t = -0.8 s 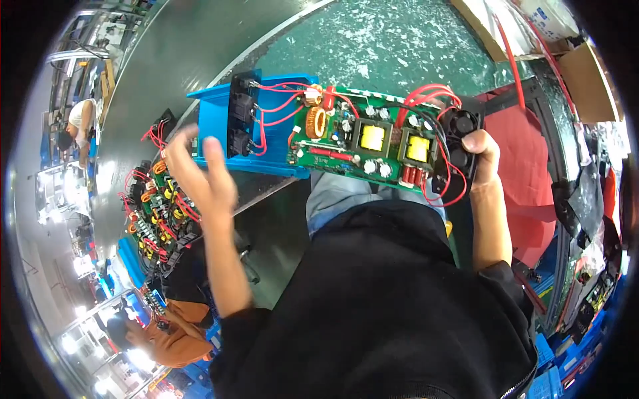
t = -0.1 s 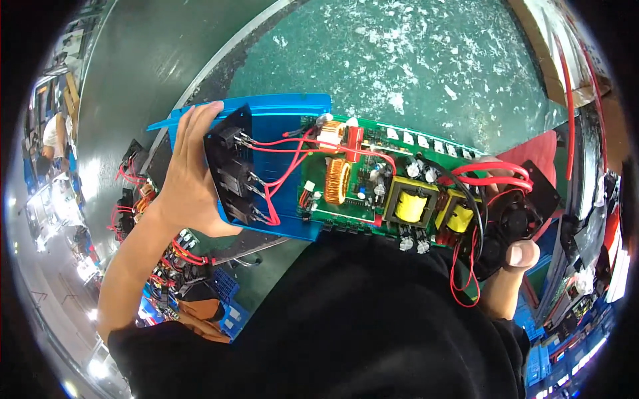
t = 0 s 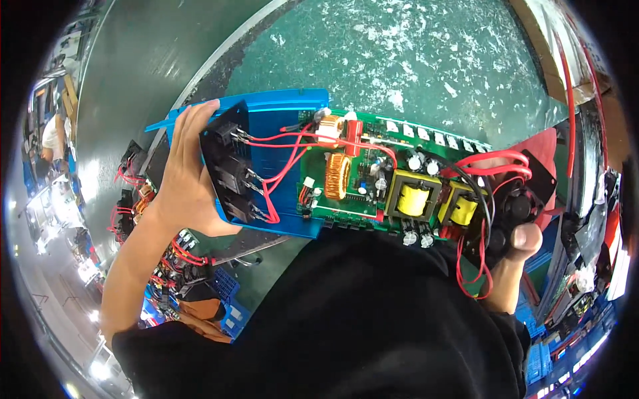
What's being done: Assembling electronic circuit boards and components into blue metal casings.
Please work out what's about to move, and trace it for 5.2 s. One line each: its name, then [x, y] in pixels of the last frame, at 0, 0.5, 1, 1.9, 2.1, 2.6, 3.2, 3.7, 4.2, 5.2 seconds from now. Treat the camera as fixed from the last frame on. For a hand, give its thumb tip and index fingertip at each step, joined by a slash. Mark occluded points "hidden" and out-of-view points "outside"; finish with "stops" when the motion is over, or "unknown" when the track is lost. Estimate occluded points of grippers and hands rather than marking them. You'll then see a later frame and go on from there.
green circuit board with wired black end panels: [387, 177] [397, 171] [392, 180] [414, 158] [436, 174] [450, 217] [411, 226] [405, 199] [414, 197] [410, 214]
blue metal casing: [253, 165] [261, 162] [267, 165] [252, 149] stops
left hand: [248, 206]/[238, 128] [249, 201]/[238, 128] [253, 208]/[244, 136] [319, 139]/[300, 55] [326, 93]/[307, 72] [264, 101]/[305, 87] [234, 189]/[282, 140] [194, 179]/[249, 152] [184, 198]/[262, 138] [210, 217]/[222, 140]
right hand: [521, 238]/[497, 165] [537, 226]/[529, 176] [498, 223]/[506, 235] [527, 217]/[514, 173] [527, 223]/[513, 165] [529, 239]/[523, 185] [524, 235]/[513, 189] [533, 225]/[529, 189] [515, 228]/[503, 215] [518, 246]/[506, 207]

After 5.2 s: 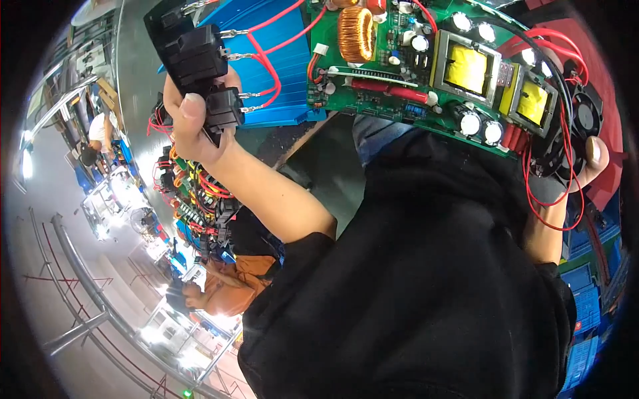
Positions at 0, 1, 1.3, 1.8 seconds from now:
green circuit board with wired black end panels: [424, 62] [424, 61] [422, 49] [427, 61]
right hand: [599, 167]/[576, 102] [582, 115]/[576, 113] [594, 90]/[585, 102] [585, 163]/[576, 127]

